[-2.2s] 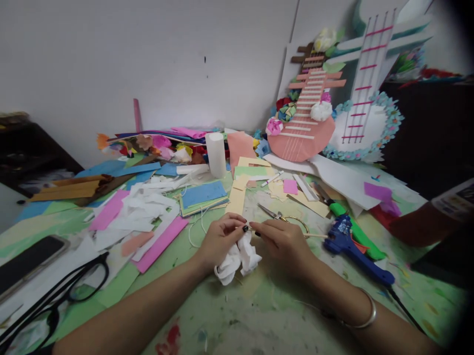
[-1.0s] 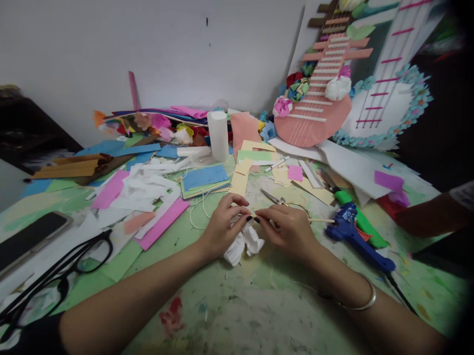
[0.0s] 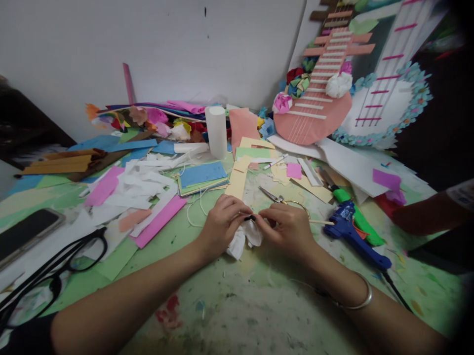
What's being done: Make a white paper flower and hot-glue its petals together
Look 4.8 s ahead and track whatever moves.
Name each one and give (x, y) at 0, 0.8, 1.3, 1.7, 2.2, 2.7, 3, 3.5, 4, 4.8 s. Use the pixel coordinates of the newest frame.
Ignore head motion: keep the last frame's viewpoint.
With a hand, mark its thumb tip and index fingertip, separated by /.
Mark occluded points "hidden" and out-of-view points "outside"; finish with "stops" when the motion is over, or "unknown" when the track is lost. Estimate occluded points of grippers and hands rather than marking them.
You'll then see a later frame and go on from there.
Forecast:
white paper flower: (244, 237) (246, 238) (245, 239) (246, 236) (248, 233) (247, 224) (248, 224) (244, 222) stops
thin wooden stick: (290, 220) (289, 219) (288, 219) (286, 218) (283, 215) (281, 214) (279, 213) (276, 214) (277, 215) (279, 218)
left hand: (246, 212)/(252, 215) (250, 216)/(253, 217) (248, 216)/(253, 218) (248, 217)/(252, 215) (245, 215)/(253, 216) (250, 222)/(246, 195) (254, 221)/(249, 203) (252, 219)/(244, 202) (249, 217)/(248, 211) (249, 221)/(256, 216)

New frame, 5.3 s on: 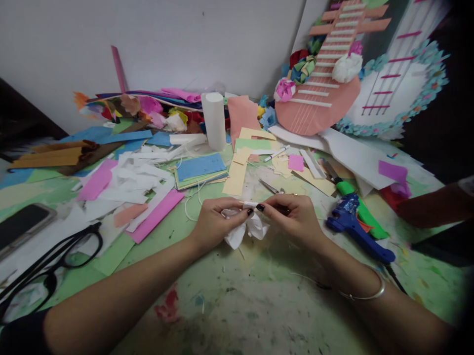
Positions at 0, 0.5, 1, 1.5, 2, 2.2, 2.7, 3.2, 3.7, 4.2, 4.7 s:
left hand: (249, 211)/(251, 209) (250, 213)/(249, 213) (250, 212)/(253, 208) (251, 218)/(261, 213) (249, 215)/(255, 209) (252, 213)/(255, 208) (248, 215)/(255, 210) (250, 217)/(257, 213) (249, 215)/(253, 188) (248, 215)/(245, 182) (248, 210)/(245, 210)
right hand: (262, 206)/(258, 212) (258, 211)/(259, 214) (256, 213)/(260, 215) (260, 217)/(272, 230) (258, 214)/(257, 219) (258, 214)/(258, 218) (259, 212)/(269, 229) (257, 215)/(267, 230) (256, 213)/(262, 225) (255, 211)/(258, 221) (252, 218)/(258, 229)

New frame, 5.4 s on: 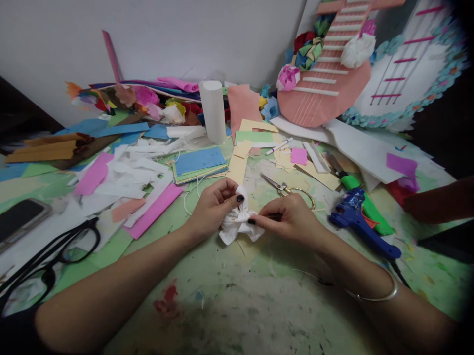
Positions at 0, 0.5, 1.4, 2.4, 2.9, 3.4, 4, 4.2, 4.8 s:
white paper flower: (241, 217) (244, 210) (244, 208) (244, 210) (244, 205) (240, 206) (251, 220) (251, 220) (244, 228)
thin wooden stick: (283, 213) (280, 208) (284, 208) (288, 208) (288, 206) (301, 197) (291, 206) (288, 206) (278, 203)
left hand: (251, 198)/(240, 197) (239, 208)/(243, 194) (249, 211)/(244, 198) (248, 211)/(243, 197) (246, 207)/(242, 194) (240, 210)/(242, 196) (254, 217)/(251, 208) (252, 218)/(253, 208) (253, 210)/(253, 204)
right hand: (251, 218)/(260, 229) (256, 207)/(259, 217) (257, 203)/(262, 215) (257, 204)/(261, 216) (260, 201)/(259, 209) (282, 180)/(276, 191) (262, 206)/(268, 209) (264, 204)/(266, 208) (269, 203)/(250, 195)

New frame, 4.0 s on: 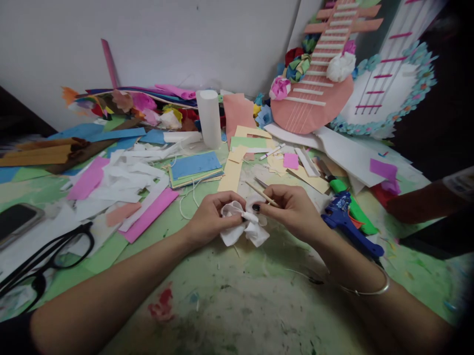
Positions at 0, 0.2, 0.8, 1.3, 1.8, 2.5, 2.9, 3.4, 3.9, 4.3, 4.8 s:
white paper flower: (244, 222) (244, 222) (238, 230) (236, 232) (236, 234) (239, 237) (240, 236) (239, 239) (243, 237) stops
thin wooden stick: (281, 208) (279, 208) (270, 205) (271, 208) (271, 209) (272, 212) (275, 211) (275, 211) (277, 209) stops
left hand: (247, 219)/(245, 211) (246, 220)/(247, 211) (247, 212)/(247, 207) (245, 212)/(248, 202) (246, 210)/(248, 206) (245, 213)/(254, 210) (244, 213)/(251, 208) (245, 212)/(252, 211) (245, 214)/(251, 208) (246, 212)/(248, 210) (246, 210)/(249, 206)
right hand: (255, 208)/(261, 211) (257, 207)/(259, 210) (261, 205)/(244, 199) (265, 211)/(240, 200) (260, 211)/(239, 201) (252, 210)/(255, 222) (254, 208)/(268, 224) (253, 208)/(271, 224) (255, 206)/(261, 218) (253, 205)/(258, 217) (254, 205)/(260, 214)

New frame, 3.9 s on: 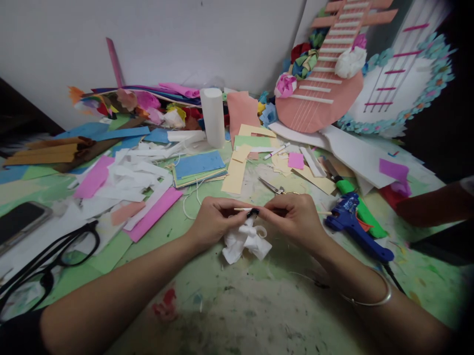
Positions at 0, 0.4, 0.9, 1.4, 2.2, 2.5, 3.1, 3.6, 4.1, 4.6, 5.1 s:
white paper flower: (247, 239) (244, 236) (247, 237) (247, 235) (250, 231) (250, 229) (249, 227) (245, 229) (244, 226) stops
thin wooden stick: (282, 211) (282, 210) (285, 209) (281, 209) (285, 208) (283, 210) (284, 211) (284, 212) (288, 211) (292, 214) (297, 216)
left hand: (249, 215)/(256, 209) (250, 214)/(253, 212) (250, 211)/(254, 207) (251, 212)/(252, 207) (251, 211)/(256, 213) (248, 214)/(255, 211) (246, 214)/(252, 212) (250, 217)/(247, 221) (251, 213)/(244, 218) (252, 207)/(242, 213) (252, 208)/(243, 210)
right hand: (259, 208)/(265, 220) (258, 207)/(262, 218) (258, 206)/(264, 216) (261, 207)/(263, 219) (258, 208)/(259, 217) (260, 210)/(258, 218) (258, 212)/(251, 216) (255, 216)/(246, 216) (258, 212)/(249, 217) (259, 209)/(251, 210) (258, 208)/(255, 209)

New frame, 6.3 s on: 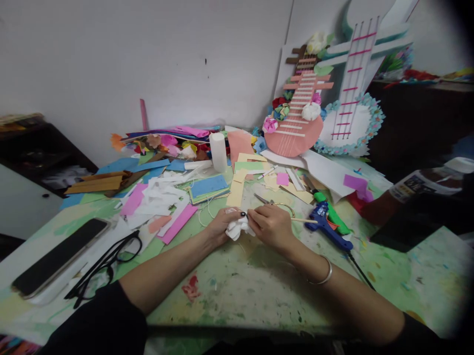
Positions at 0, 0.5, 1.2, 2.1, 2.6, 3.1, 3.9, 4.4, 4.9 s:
white paper flower: (238, 226) (240, 219) (243, 226) (245, 227) (246, 227) (247, 227) (249, 224) (239, 212) (254, 222)
thin wooden stick: (277, 217) (269, 213) (272, 223) (274, 223) (274, 224) (272, 222) (278, 223) (302, 208) (290, 214)
left hand: (247, 214)/(242, 216) (245, 212)/(240, 212) (249, 220)/(246, 217) (251, 220)/(248, 217) (252, 220)/(249, 219) (252, 223)/(250, 221) (252, 226)/(253, 217) (243, 205)/(240, 206) (254, 222)/(250, 215)
right hand: (249, 214)/(250, 218) (264, 211)/(268, 224) (260, 219)/(259, 228) (263, 221)/(264, 228) (267, 223)/(266, 229) (264, 222)/(266, 231) (264, 220)/(271, 234) (287, 203)/(285, 207) (256, 228)/(257, 208)

